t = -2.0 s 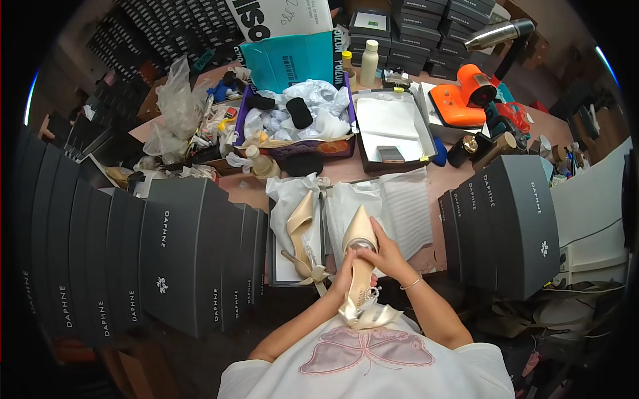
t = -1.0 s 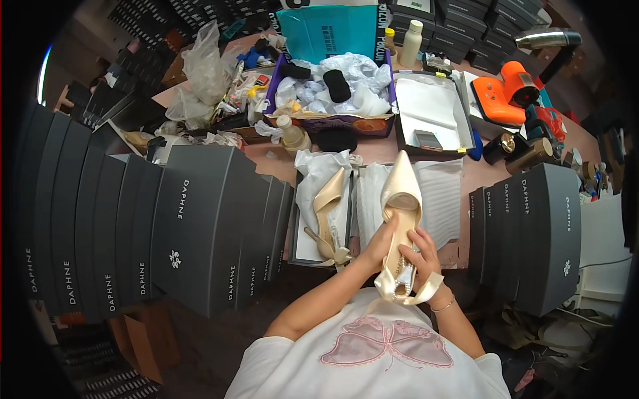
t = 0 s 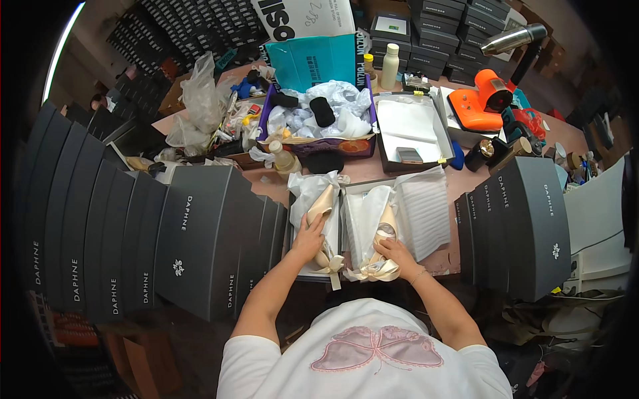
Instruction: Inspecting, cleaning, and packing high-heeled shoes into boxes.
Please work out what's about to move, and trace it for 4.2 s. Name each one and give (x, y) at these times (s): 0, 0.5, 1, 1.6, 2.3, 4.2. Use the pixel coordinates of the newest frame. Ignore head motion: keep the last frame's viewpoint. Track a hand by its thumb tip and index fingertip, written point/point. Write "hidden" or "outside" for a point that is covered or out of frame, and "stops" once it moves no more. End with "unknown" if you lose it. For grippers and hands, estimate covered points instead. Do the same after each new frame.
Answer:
cream satin high-heeled shoe: (384, 239) (403, 199) (411, 197) (387, 246) (393, 236) (441, 230)
cream satin high-heeled shoe: (321, 221) (323, 219) (318, 220) (355, 251) (362, 239) (368, 349)
white shoe dust bag: (308, 195) (308, 195) (308, 195) (308, 195) (308, 195) (358, 252)
left hand: (317, 242)/(320, 237) (319, 234)/(322, 221) (313, 232)/(324, 221) (344, 233)/(359, 236) (349, 232)/(366, 236) (312, 265)/(324, 265)
right hand: (381, 261)/(375, 246) (394, 220)/(393, 212) (402, 216)/(400, 217) (396, 229)/(379, 241) (398, 240)/(387, 242) (357, 332)/(346, 314)

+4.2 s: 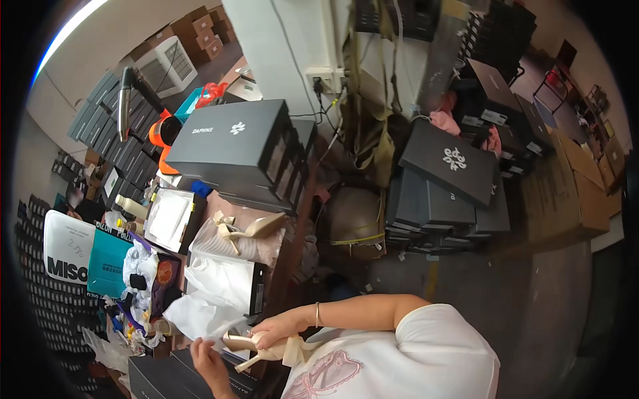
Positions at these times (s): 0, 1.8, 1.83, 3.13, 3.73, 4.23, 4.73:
cream satin high-heeled shoe: (262, 347) (263, 284) (257, 284) (213, 284) (205, 305) (201, 309) (196, 314)
white shoe dust bag: (202, 316) (160, 325) (156, 329) (155, 300) (168, 320) (177, 313) (160, 309)
left hand: (208, 352)/(208, 343) (243, 316)/(225, 297) (243, 315)/(224, 296) (223, 312)/(211, 299) (199, 327)/(199, 322) (221, 318)/(218, 316) (190, 334)/(191, 333)
right hand: (260, 346)/(256, 345) (255, 297)/(248, 294) (249, 288)/(244, 291) (228, 296)/(219, 289) (214, 302)/(204, 289) (237, 318)/(222, 311) (205, 274)/(199, 273)

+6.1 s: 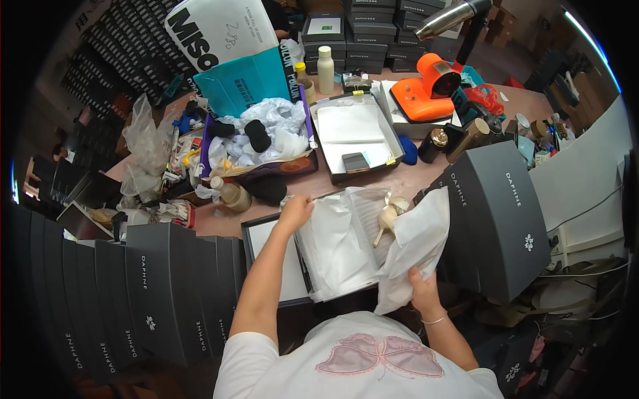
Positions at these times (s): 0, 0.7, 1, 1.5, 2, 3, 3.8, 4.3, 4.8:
cream satin high-heeled shoe: (389, 219) (402, 231) (333, 267) (322, 278) (374, 287) (376, 270) hidden hidden hidden
white shoe dust bag: (414, 249) (331, 253) (331, 253) (331, 253) (331, 253) hidden hidden hidden hidden
white shoe dust bag: (334, 239) (266, 217) (285, 247) (267, 230) (275, 196) (329, 240) (323, 243) (287, 317) (324, 335)
left hand: (313, 204)/(310, 199) (282, 247)/(279, 248) (301, 253)/(326, 249) (292, 253)/(282, 244) (305, 221)/(299, 229) (332, 306)/(348, 283) (308, 322)/(305, 282) (292, 374)/(269, 342) (276, 369)/(246, 353)
right hand: (411, 268)/(407, 254) (400, 252)/(406, 243) (350, 288)/(343, 275) (345, 321)/(336, 266) (447, 292)/(411, 283) (375, 276)/(365, 258) (339, 301)/(329, 278) (329, 380)/(305, 375) (296, 334)/(295, 330)

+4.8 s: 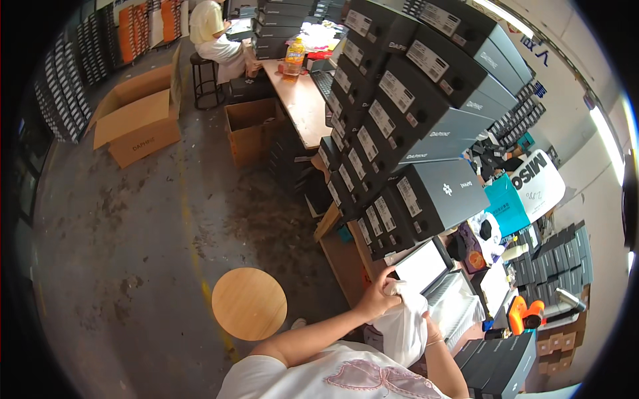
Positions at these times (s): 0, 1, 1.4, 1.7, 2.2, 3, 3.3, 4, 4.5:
white shoe dust bag: (404, 324) (409, 318) hidden hidden hidden (407, 342) (428, 340) (446, 352) (457, 355)
ribbed white packing sheet: (451, 307) (451, 307) (451, 307) (451, 307) (451, 307) (451, 307) (451, 307) (457, 322) (473, 301)
left hand: (398, 300)/(394, 268) (362, 301)/(363, 304) (316, 306)/(316, 311) (320, 309)/(319, 314) (315, 313)/(316, 317) (399, 279)/(392, 285) (400, 279)/(398, 286) (410, 310)/(394, 318) (440, 331)/(446, 329)
right hand: (424, 303)/(408, 302) (417, 316)/(413, 312) (384, 350)/(385, 340) (384, 350)/(387, 339) (385, 349)/(388, 337) (410, 343)/(412, 330) (429, 352)/(431, 340) (440, 354)/(439, 343) (452, 358)/(450, 352)

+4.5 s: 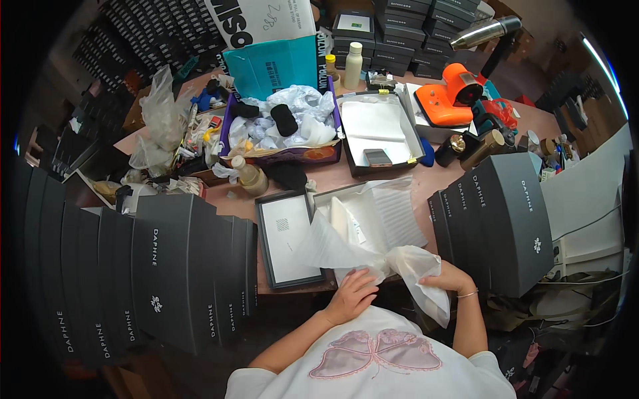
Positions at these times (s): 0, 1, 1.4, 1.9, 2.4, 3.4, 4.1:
white shoe dust bag: (421, 279) (413, 236) (413, 236) (417, 228) (352, 222) (354, 234) (354, 234)
ribbed white packing sheet: (359, 234) (312, 252) (358, 233) (358, 226) (396, 215) stops
stack of grey Daphne shoeboxes: (493, 221) (493, 221) (493, 221) (493, 221) (493, 221) (496, 213) (485, 201)
left hand: (370, 293)/(373, 286) (269, 261)/(277, 261) (336, 263)/(341, 253) (361, 254)/(353, 239) (360, 241)/(352, 231) (504, 291)/(524, 274) (518, 280)/(525, 275)
right hand: (421, 285)/(418, 266) (349, 261)/(352, 247) (355, 266)/(358, 239) (416, 279)/(422, 261) (371, 235)/(361, 233) (498, 247)/(491, 249) (508, 226)/(506, 225)

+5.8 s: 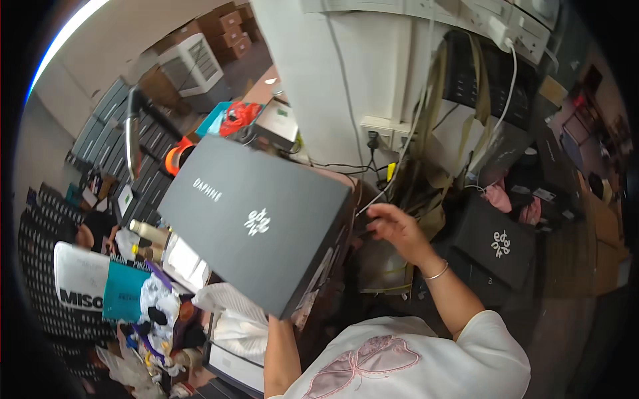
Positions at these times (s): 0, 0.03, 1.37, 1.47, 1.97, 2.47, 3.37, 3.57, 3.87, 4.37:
ribbed white packing sheet: (228, 304) (228, 304) (241, 302) (236, 303) (239, 333) (227, 345) hidden hidden hidden hidden
grey shoebox base: (238, 331) (238, 331) (238, 331) (238, 331) (238, 331) (238, 331) (272, 279) (275, 272) stops
grey Daphne shoebox lid: (238, 369) (238, 369) (238, 369) (236, 363) (232, 366) (237, 318) (268, 267) (271, 261) stops
stack of grey Daphne shoeboxes: (265, 227) (264, 229) (294, 165) stops
closed grey Daphne shoebox: outside outside outside outside outside outside outside outside outside (272, 328)
left hand: (259, 277)/(265, 274) (264, 279)/(272, 278) (263, 368)/(257, 367) (259, 364)/(253, 365) (261, 361)/(262, 362) (260, 355)/(259, 348) (278, 331)/(258, 314) outside outside (272, 358)/(281, 353)
right hand: (375, 234)/(370, 214) (378, 236)/(372, 218) (271, 291)/(277, 280) (256, 295)/(256, 283) (257, 335)/(238, 323) (253, 300)/(257, 297) (292, 238)/(283, 226) (254, 341)/(234, 330) outside (282, 322)/(288, 310)

